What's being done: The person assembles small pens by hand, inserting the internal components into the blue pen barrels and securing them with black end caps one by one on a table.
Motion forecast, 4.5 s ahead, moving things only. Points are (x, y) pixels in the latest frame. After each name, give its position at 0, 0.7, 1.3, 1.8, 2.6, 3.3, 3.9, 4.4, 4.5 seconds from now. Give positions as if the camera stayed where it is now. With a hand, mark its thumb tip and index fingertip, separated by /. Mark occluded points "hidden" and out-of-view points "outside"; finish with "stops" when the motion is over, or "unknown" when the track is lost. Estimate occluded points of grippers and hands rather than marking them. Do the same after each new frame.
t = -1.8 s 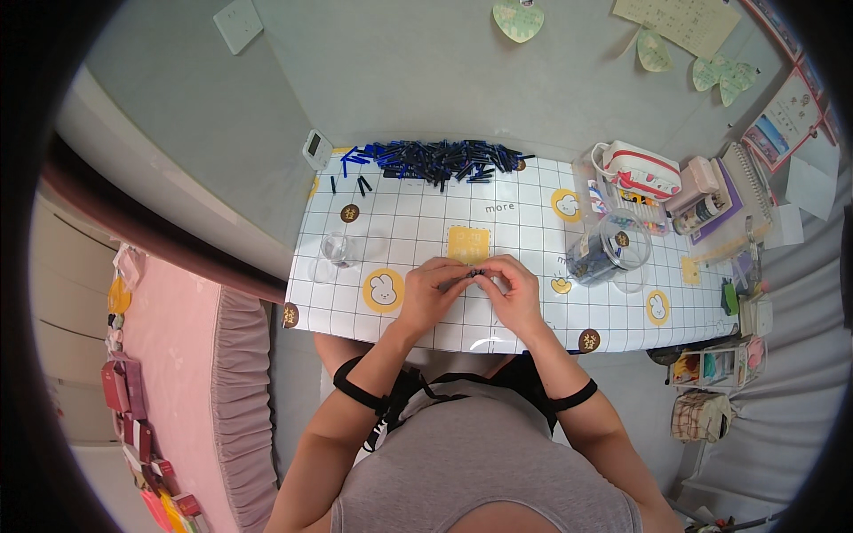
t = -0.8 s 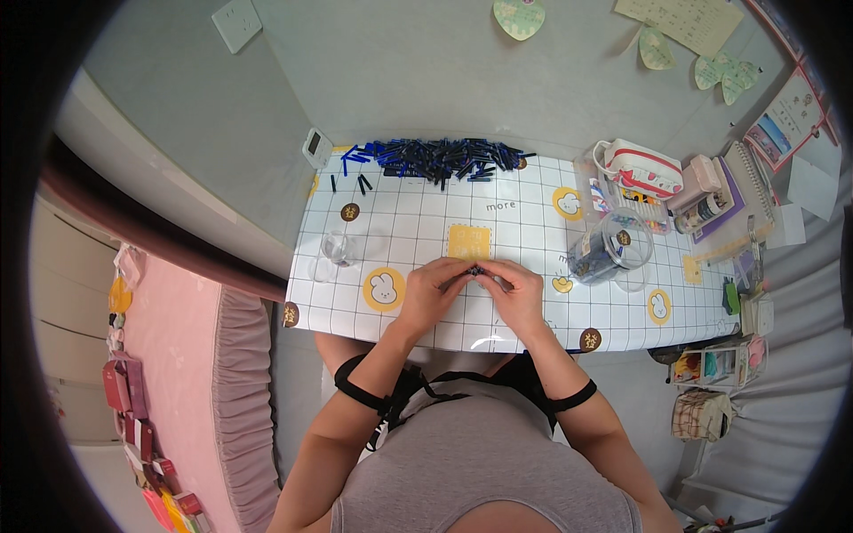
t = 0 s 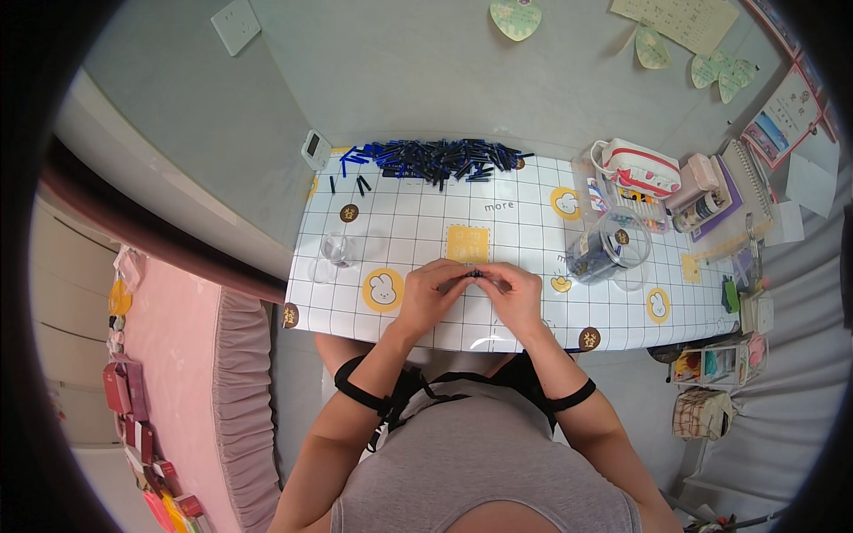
small bunch of dark blue pen cartridges: (476, 273) (476, 274) (571, 270) (646, 245) hidden hidden hidden hidden hidden
left hand: (469, 281)/(471, 268) (470, 279)/(472, 267) (563, 276)/(575, 265) (636, 248)/(650, 237) (610, 236)/(619, 223) (427, 194)/(386, 174) (420, 200)/(383, 181) (441, 235)/(420, 206) (445, 248)/(433, 214)
right hand: (476, 280)/(479, 265) (480, 279)/(484, 269) (573, 276)/(583, 268) (647, 252)/(655, 239) (638, 246)/(643, 228) (444, 222)/(453, 190) (432, 216)/(453, 178) (446, 244)/(467, 199) (451, 253)/(470, 206)

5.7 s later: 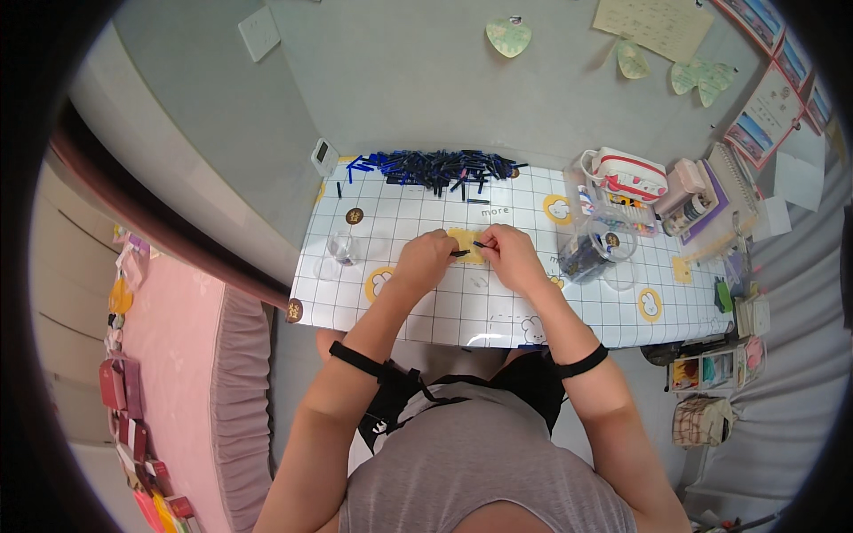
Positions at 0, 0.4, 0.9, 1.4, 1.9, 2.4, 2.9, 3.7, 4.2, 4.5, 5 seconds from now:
dark pen cartridges: (458, 253) (460, 274) (462, 268) (464, 271) (469, 270) (452, 263) (444, 253) (431, 244) (468, 261) stops
dark blue pen cartridges: (480, 245) (480, 273) (482, 264) (488, 269) (501, 260) (471, 201) (447, 191) (454, 219) (483, 259) (475, 264) (479, 268)
left hand: (451, 258)/(453, 254) (462, 280)/(462, 273) (459, 272)/(455, 265) (449, 262)/(450, 254) (461, 277)/(462, 273) (453, 270)/(452, 264) (451, 264)/(451, 254) (434, 253)/(435, 242) (467, 267)/(466, 255) (461, 273)/(460, 258) (462, 272)/(464, 259)
right hand: (484, 251)/(485, 244) (477, 279)/(477, 270) (483, 272)/(484, 264) (487, 272)/(487, 265) (493, 263)/(494, 253) (469, 208)/(468, 200) (457, 192)/(449, 191) (452, 225)/(452, 217) (479, 263)/(480, 254) (475, 270)/(475, 257) (471, 275)/(473, 259)

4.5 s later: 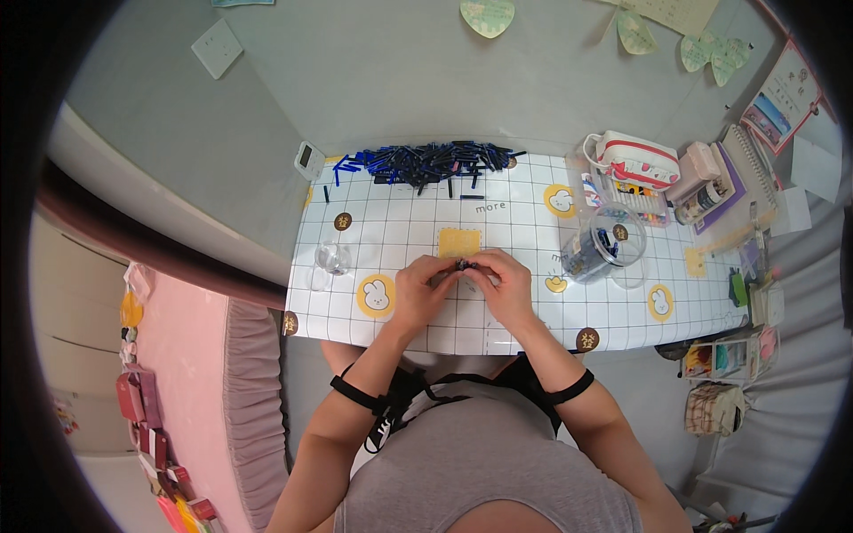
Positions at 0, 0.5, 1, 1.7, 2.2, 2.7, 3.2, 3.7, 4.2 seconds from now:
dark pen cartridges: (457, 265) (459, 268) (461, 267) (463, 269) (465, 269) (487, 265) (631, 241) hidden hidden
dark blue pen cartridges: (471, 265) (474, 269) (474, 268) (474, 270) (477, 271) (499, 266) (634, 244) hidden hidden
left hand: (456, 274)/(454, 259) (457, 274)/(458, 261) (456, 276)/(458, 257) (458, 276)/(459, 263) (463, 273)/(462, 263) (489, 269)/(493, 256) (622, 245)/(635, 231) (611, 246)/(617, 235) (576, 236)/(584, 225)
right hand: (470, 271)/(470, 258) (467, 276)/(468, 260) (466, 275)/(467, 255) (468, 275)/(471, 260) (476, 272)/(478, 265) (503, 268)/(503, 260) (631, 248)/(638, 236) (625, 249)/(632, 239) (619, 240)/(623, 234)

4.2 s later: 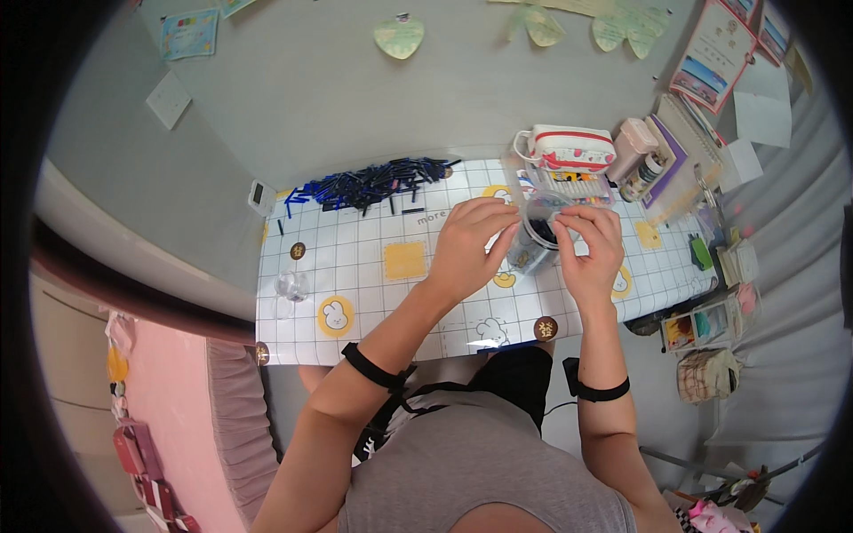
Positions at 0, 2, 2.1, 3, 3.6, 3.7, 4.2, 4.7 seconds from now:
heap of dark pen cartridges: (426, 171) (408, 210) (408, 212) (395, 256) (385, 248) stops
left hand: (513, 231)/(518, 219) (413, 233)/(405, 205) (414, 235)/(405, 206) (391, 297)/(411, 261) (375, 285)/(389, 266) (377, 287)/(393, 267) (376, 277)/(392, 259) (393, 286)/(409, 269)
right hand: (556, 226)/(558, 220) (423, 228)/(424, 205) (423, 230)/(424, 207) (423, 310)/(428, 268) (390, 338)/(393, 285) (396, 325)/(394, 282) (383, 352)/(382, 345) (445, 292)/(437, 288)

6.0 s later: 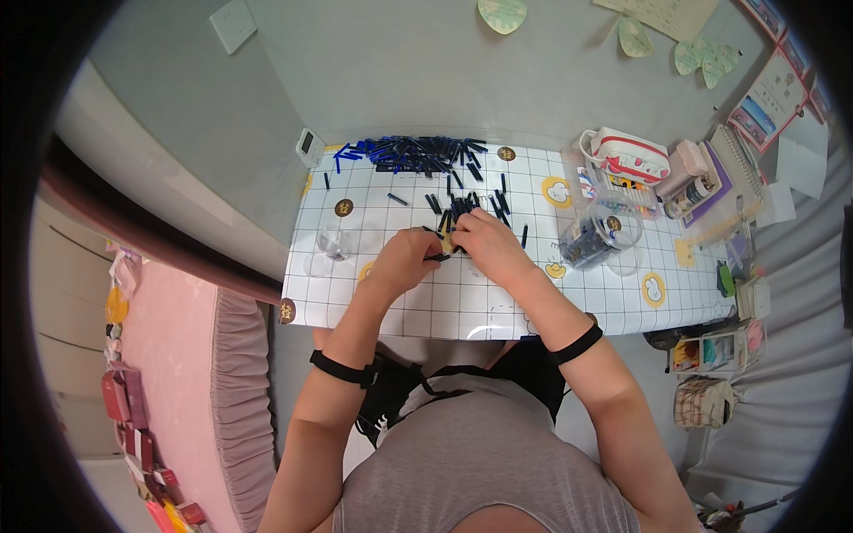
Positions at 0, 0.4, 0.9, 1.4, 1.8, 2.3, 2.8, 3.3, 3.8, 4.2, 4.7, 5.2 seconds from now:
dark pen cartridges: (437, 257) (439, 255) (433, 246) (469, 266) (467, 266) (465, 271) (465, 275) (458, 253) (610, 233) hidden hidden hidden
dark blue pen cartridges: hidden (457, 247) (463, 236) (480, 264) (479, 267) (481, 275) (483, 277) (473, 281) (622, 237) hidden hidden hidden
left hand: (436, 266)/(436, 252) (433, 262)/(434, 253) (432, 254)/(430, 245) (464, 275)/(464, 263) (464, 276)/(467, 262) (462, 277)/(464, 262) (465, 282)/(467, 270) (461, 260)/(461, 247) (598, 240)/(606, 229) (606, 237)/(614, 225) (452, 228)/(461, 214) (430, 248)/(434, 238)
right hand: (467, 246)/(458, 245) (465, 245)/(456, 244) (462, 245)/(461, 232) (476, 271)/(479, 259) (475, 274)/(475, 259) (473, 279)/(472, 260) (474, 281)/(475, 266) (474, 284)/(481, 275) (623, 242)/(632, 231) (626, 230)/(630, 217) (557, 254)/(557, 240) (498, 251)/(501, 238)

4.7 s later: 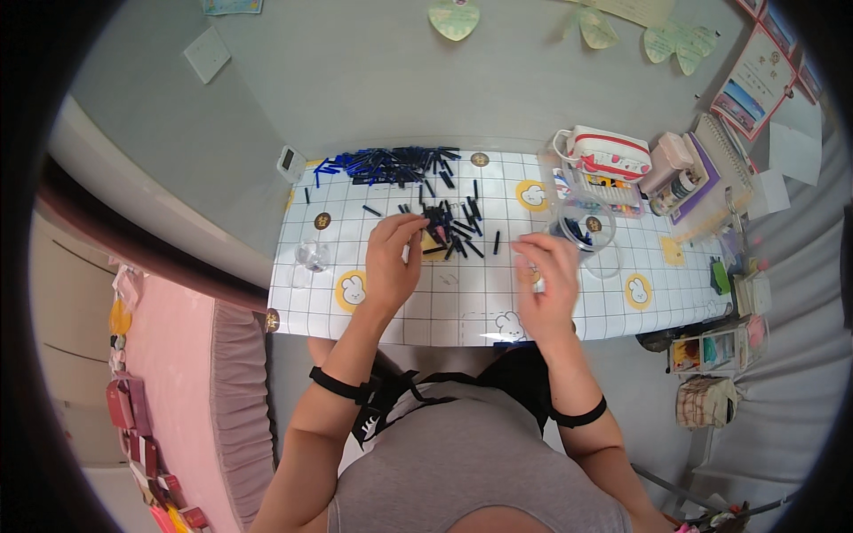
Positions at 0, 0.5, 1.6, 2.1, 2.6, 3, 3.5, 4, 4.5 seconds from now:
dark pen cartridge: (435, 251) (435, 251) (435, 251) (435, 251) (435, 251) (435, 251) (435, 251) (435, 261) (423, 266)
dark blue pen cartridge: hidden (478, 252) (473, 254) (465, 255) (479, 261) (458, 263) (457, 266) (455, 260) (455, 258)
left hand: (421, 238)/(428, 223) (406, 258)/(409, 248) (421, 272)/(416, 266) (417, 267)/(413, 261) (410, 260)/(406, 258) (410, 262)/(405, 262) (419, 279)/(412, 271) (437, 272)/(437, 265) (430, 275)/(429, 267)
right hand: (523, 260)/(522, 245) (473, 258)/(475, 245) (474, 260)/(475, 249) (472, 260)/(472, 254) (472, 260)/(479, 255) (462, 267)/(469, 264) (461, 271)/(461, 266) (462, 266)/(461, 258) (465, 264)/(463, 255)

